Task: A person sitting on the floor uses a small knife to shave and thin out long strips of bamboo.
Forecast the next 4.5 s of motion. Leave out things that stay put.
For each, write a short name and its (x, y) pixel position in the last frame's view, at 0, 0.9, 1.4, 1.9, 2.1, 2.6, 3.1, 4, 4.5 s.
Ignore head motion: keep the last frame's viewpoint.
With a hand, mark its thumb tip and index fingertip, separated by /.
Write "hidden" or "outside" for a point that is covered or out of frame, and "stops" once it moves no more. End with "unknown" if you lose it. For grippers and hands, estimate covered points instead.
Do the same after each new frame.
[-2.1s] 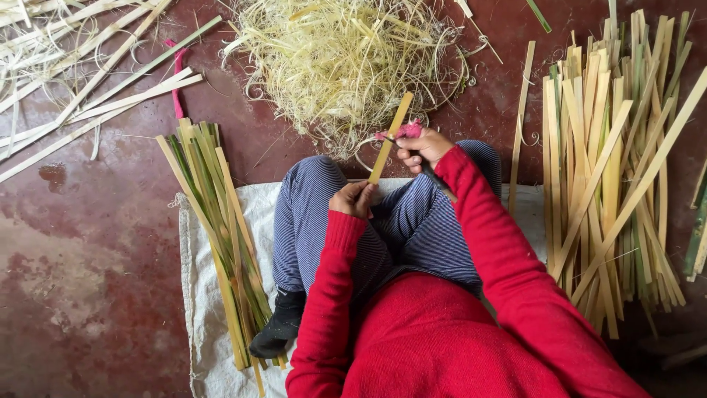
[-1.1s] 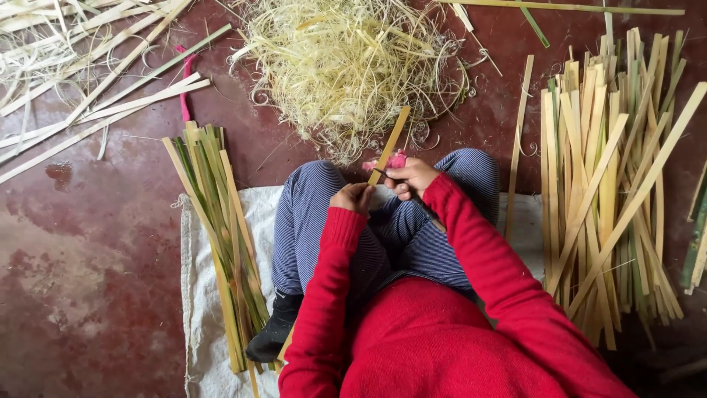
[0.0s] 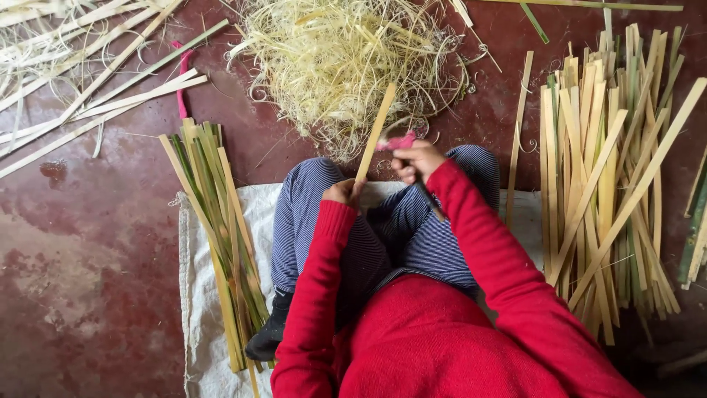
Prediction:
long thin bamboo strip: (353, 201) (338, 252) (339, 237) (329, 228) (329, 227) (329, 222) (329, 222) (251, 253) (315, 235)
small dark-handled knife: (418, 182) (434, 163) (421, 174) (428, 174) (428, 175) (427, 172) (422, 179) (458, 155) (407, 183)
left hand: (365, 178)/(362, 196) (372, 196)/(371, 213) (374, 195)/(367, 210) (271, 154)/(314, 110) (273, 158)/(314, 112) (277, 166)/(306, 119) (375, 176)/(369, 175) (309, 197)/(310, 198) (364, 180)/(361, 183)
right hand: (395, 150)/(393, 147) (413, 132)/(412, 126) (398, 151)/(394, 145) (407, 147)/(401, 138) (407, 148)/(400, 139) (407, 145)/(400, 140) (396, 154)/(388, 142) (439, 117)/(445, 119) (382, 154)/(381, 150)

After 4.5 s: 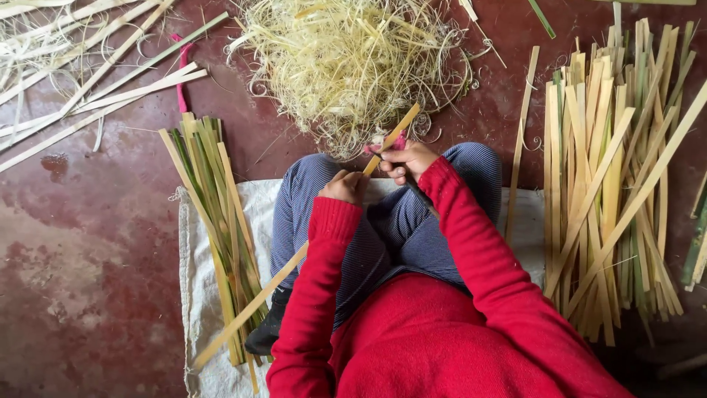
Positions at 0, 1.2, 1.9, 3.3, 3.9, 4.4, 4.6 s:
long thin bamboo strip: (317, 233) (173, 205) (430, 92) (414, 102) (375, 150) (369, 146) (371, 145)
small dark-handled knife: (409, 180) (417, 191) (442, 144) (441, 134) (408, 175) (404, 184) (407, 181)
left hand: (366, 178)/(363, 180) (117, 265)/(116, 253) (293, 180)/(283, 166) (354, 215)/(351, 222) (364, 168)/(364, 163) (368, 162)/(364, 159) (376, 159)/(365, 157)
right hand: (384, 151)/(382, 147) (388, 144)/(401, 168) (430, 95)/(438, 110) (427, 97)/(429, 97) (390, 146)/(390, 149) (376, 157)/(377, 156) (378, 155)/(381, 156)

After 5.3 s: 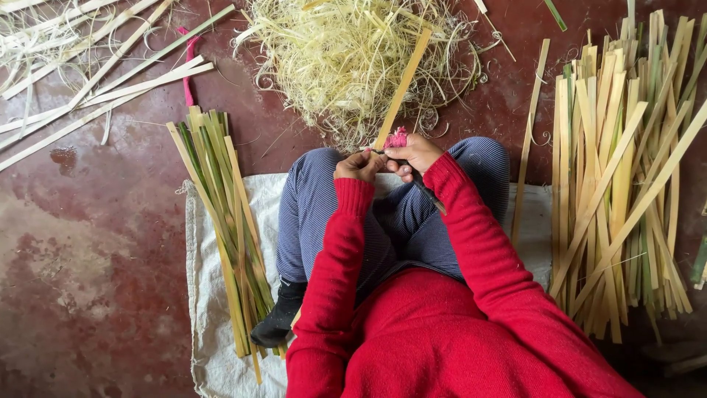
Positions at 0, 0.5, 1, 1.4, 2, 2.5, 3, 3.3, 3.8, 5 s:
long thin bamboo strip: (368, 166) (362, 178) (362, 189) (352, 207) (364, 157) (372, 141) (364, 177) (356, 191) (355, 215) (369, 145)
small dark-handled knife: (414, 176) (415, 171) (431, 155) (447, 140) (427, 168) (406, 188) (410, 182) (405, 177) (428, 152) (404, 189)
left hand: (384, 154)/(372, 154) (383, 159)/(374, 164) (379, 179)/(373, 184) (371, 200)/(364, 204) (363, 164)/(369, 167) (372, 167)/(372, 175) (377, 165)/(373, 179) (373, 163)/(371, 178) (371, 185)/(372, 206) (370, 171)/(367, 184)
right hand: (385, 150)/(390, 153) (390, 142)/(392, 144) (407, 130)/(408, 128) (429, 111)/(430, 106) (404, 131)/(404, 128) (372, 162)/(373, 157) (378, 158)/(383, 159) (376, 151)/(379, 151) (402, 127)/(406, 125) (374, 163)/(377, 164)

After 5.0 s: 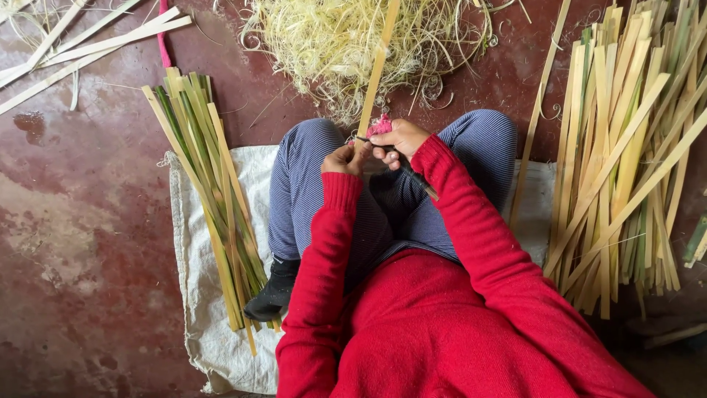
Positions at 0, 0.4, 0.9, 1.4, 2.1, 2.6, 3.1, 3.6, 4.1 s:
long thin bamboo strip: (366, 116) (362, 122) (364, 127) (368, 149) (367, 128) (350, 167) (352, 188) (357, 160) (354, 182)
small dark-handled knife: (402, 165) (408, 168) (402, 167) (417, 146) (400, 170) (405, 161) (437, 128) (410, 159) (424, 133)
left hand: (367, 145)/(363, 158) (356, 151)/(361, 150) (365, 144)/(364, 148) (374, 149)/(369, 159) (363, 151)/(364, 163) (371, 149)/(367, 165) (367, 173)/(368, 187) (363, 147)/(362, 149) (365, 165)/(366, 167)
right hand: (372, 136)/(374, 137) (375, 132)/(369, 123) (371, 140)/(368, 138) (389, 111)/(389, 111) (363, 145)/(367, 142) (375, 129)/(383, 132) (412, 95)/(418, 95) (380, 131)/(380, 125) (400, 105)/(395, 100)

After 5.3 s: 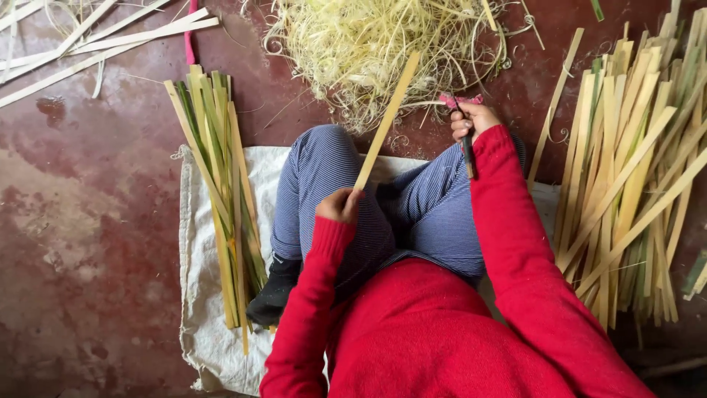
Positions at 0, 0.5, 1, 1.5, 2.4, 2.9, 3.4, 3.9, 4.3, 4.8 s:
long thin bamboo strip: (355, 197) (396, 162) (393, 170) (363, 224) (344, 236) (373, 153) (375, 158) (373, 169) (379, 165) (373, 174)
small dark-handled knife: (464, 139) (453, 164) (444, 164) (443, 167) (462, 141) (437, 165) (413, 176) (416, 167) (429, 162) (432, 156)
left hand: (360, 189)/(361, 195) (414, 141)/(412, 143) (406, 155)/(404, 155) (375, 214)/(373, 215) (338, 239)/(349, 240) (377, 146)/(379, 143) (379, 150)/(382, 144) (389, 149)/(390, 156) (386, 150)/(388, 152) (387, 155)/(388, 157)
right hand: (459, 95)/(460, 105) (430, 133)/(433, 135) (421, 135)/(425, 132) (420, 135)/(421, 132) (458, 85)/(446, 101) (422, 132)/(422, 130) (386, 150)/(387, 146) (393, 146)/(392, 141) (398, 138)/(400, 133) (399, 130)/(406, 125)

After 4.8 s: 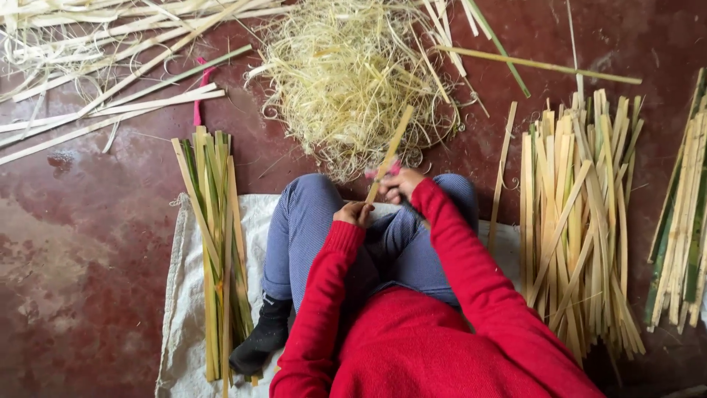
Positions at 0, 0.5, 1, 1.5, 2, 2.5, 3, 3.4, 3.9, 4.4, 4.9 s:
long thin bamboo strip: (358, 221) (353, 229) (353, 228) (348, 236) (347, 229) (353, 213) (337, 251) (318, 286) (375, 198) (393, 185) (376, 208)
small dark-handled knife: (408, 203) (396, 213) (401, 202) (417, 180) (427, 182) (392, 212) (394, 207) (407, 197) (424, 201) stops
left hand: (369, 206)/(370, 208) (364, 212)/(364, 216) (359, 218)/(361, 225) (355, 226)/(359, 234) (353, 220)/(353, 223) (363, 202)/(363, 204) (345, 245)/(346, 248) (318, 281)/(324, 287) (384, 191)/(382, 195) (392, 188)/(390, 189) (382, 205)/(380, 206)
right hand: (379, 182)/(383, 178) (372, 198)/(370, 190) (379, 184)/(382, 182) (398, 163)/(401, 162) (415, 153)/(417, 158) (374, 194)/(377, 194) (379, 185)/(384, 185) (396, 166)/(398, 171) (408, 175)/(410, 177) (401, 177)/(409, 173) (400, 179)/(402, 170)

